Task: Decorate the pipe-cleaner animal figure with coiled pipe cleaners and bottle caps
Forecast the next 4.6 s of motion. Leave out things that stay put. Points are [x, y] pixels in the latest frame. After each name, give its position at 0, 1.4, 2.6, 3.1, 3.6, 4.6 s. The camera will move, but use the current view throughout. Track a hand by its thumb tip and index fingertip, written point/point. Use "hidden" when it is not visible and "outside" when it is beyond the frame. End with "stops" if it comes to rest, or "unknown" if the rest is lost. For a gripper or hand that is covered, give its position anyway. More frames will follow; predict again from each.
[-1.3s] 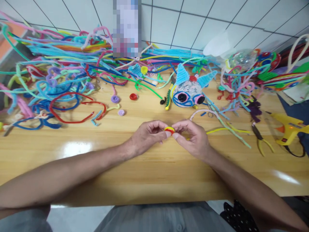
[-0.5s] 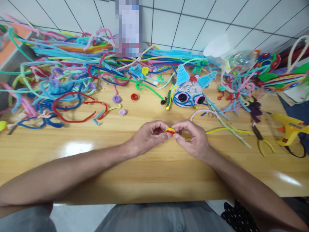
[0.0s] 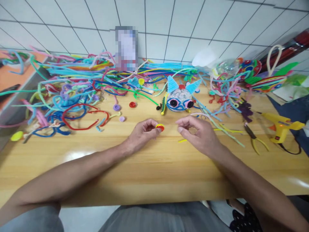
red and yellow pipe-cleaner coil: [160, 128] [158, 116] [166, 125] [167, 126] stops
yellow hot glue gun: [282, 126] [282, 126] [282, 126] [285, 122] [247, 122] [212, 111]
left hand: [165, 131]/[158, 129] [164, 116]/[156, 117] [167, 127]/[164, 126] [165, 128]/[166, 129] stops
right hand: [179, 127]/[176, 126] [214, 134]/[209, 137] [262, 125]/[262, 129] [268, 119]/[278, 130] [230, 126]/[230, 118] [208, 118]/[208, 117]

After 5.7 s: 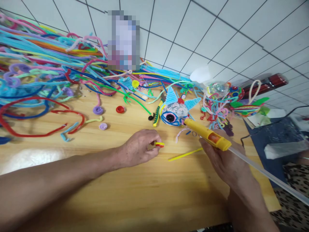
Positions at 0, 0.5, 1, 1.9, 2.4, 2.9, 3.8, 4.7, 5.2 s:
red and yellow pipe-cleaner coil: [160, 145] [160, 145] [160, 145] [160, 144] [160, 145] [160, 143] [175, 140] [183, 119] [182, 119]
yellow hot glue gun: [208, 135] [208, 135] [210, 135] [274, 130] [272, 148] [259, 147] stops
left hand: [156, 145]/[157, 147] [156, 145]/[157, 147] [156, 145]/[157, 147] [155, 145]/[157, 147] [158, 145]/[158, 148] [159, 145]/[159, 146] [181, 145]/[172, 142] [173, 131]/[168, 97] [175, 127]/[168, 96]
right hand: [202, 140]/[204, 141] [202, 140]/[204, 141] [203, 140]/[204, 141] [241, 133]/[240, 130] [256, 144]/[257, 148] unknown

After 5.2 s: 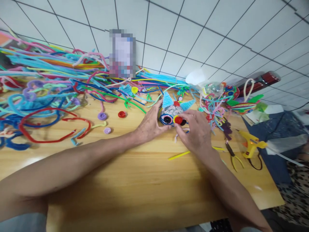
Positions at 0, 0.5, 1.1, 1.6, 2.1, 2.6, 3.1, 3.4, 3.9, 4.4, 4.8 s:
right hand: [177, 121]/[177, 117] [175, 121]/[176, 116] [177, 121]/[176, 116] [177, 121]/[175, 115] [178, 121]/[176, 115] [177, 122]/[175, 115] [177, 121]/[175, 115] [176, 122]/[176, 114] [179, 120]/[181, 115] [177, 119]/[185, 112] [176, 118]/[187, 111]

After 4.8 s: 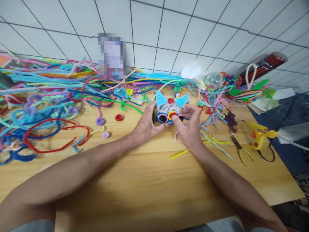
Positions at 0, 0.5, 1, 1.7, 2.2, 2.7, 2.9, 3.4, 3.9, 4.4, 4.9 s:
red and yellow pipe-cleaner coil: [173, 115] [173, 116] [173, 115] [173, 123] [170, 121] [171, 112] [168, 109] [169, 113] stops
left hand: [168, 124]/[160, 101] [168, 124]/[160, 101] [169, 124]/[161, 101] [169, 128]/[161, 100] [167, 116]/[160, 109] [171, 103]/[162, 105] [167, 97]/[159, 106] [177, 111]/[167, 100] [173, 111]/[165, 101] [171, 112]/[162, 99] [171, 112]/[161, 99]
right hand: [173, 116]/[184, 107] [172, 116]/[183, 106] [171, 117]/[182, 106] [186, 109]/[183, 109] [184, 113]/[178, 106] [185, 109]/[176, 106] [186, 111]/[176, 105] [165, 122]/[174, 105] [165, 122]/[174, 105] [169, 119]/[178, 104] [170, 119]/[177, 106]

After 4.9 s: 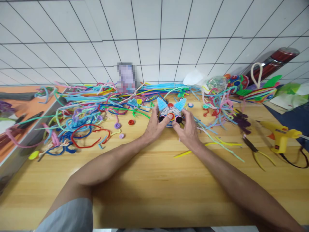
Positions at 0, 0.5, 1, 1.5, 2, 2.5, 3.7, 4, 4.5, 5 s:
left hand: [172, 115]/[164, 105] [172, 115]/[165, 106] [172, 117]/[164, 107] [173, 117]/[163, 107] [175, 124]/[165, 105] [173, 127]/[165, 106] [175, 125]/[166, 106] [175, 125]/[166, 106] [174, 122]/[166, 105] [178, 132]/[167, 108]
right hand: [173, 122]/[179, 110] [172, 120]/[179, 110] [173, 120]/[179, 110] [173, 120]/[179, 111] [177, 118]/[179, 115] [175, 118]/[179, 116] [173, 119]/[179, 115] [173, 120]/[179, 115] [177, 117]/[179, 111] [187, 114]/[180, 111]

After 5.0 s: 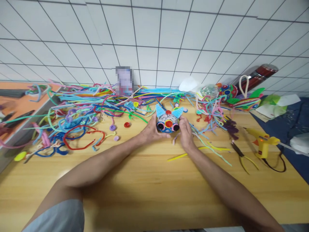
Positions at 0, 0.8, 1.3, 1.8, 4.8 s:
red and yellow pipe-cleaner coil: [168, 124] [169, 116] [171, 117] [169, 118] [166, 123]
left hand: [172, 136]/[163, 113] [169, 127]/[161, 112] [169, 128]/[160, 111] unknown
right hand: [181, 119]/[175, 116] [175, 128]/[175, 126] [176, 127]/[175, 124] [172, 126]/[175, 114] [175, 123]/[173, 113]

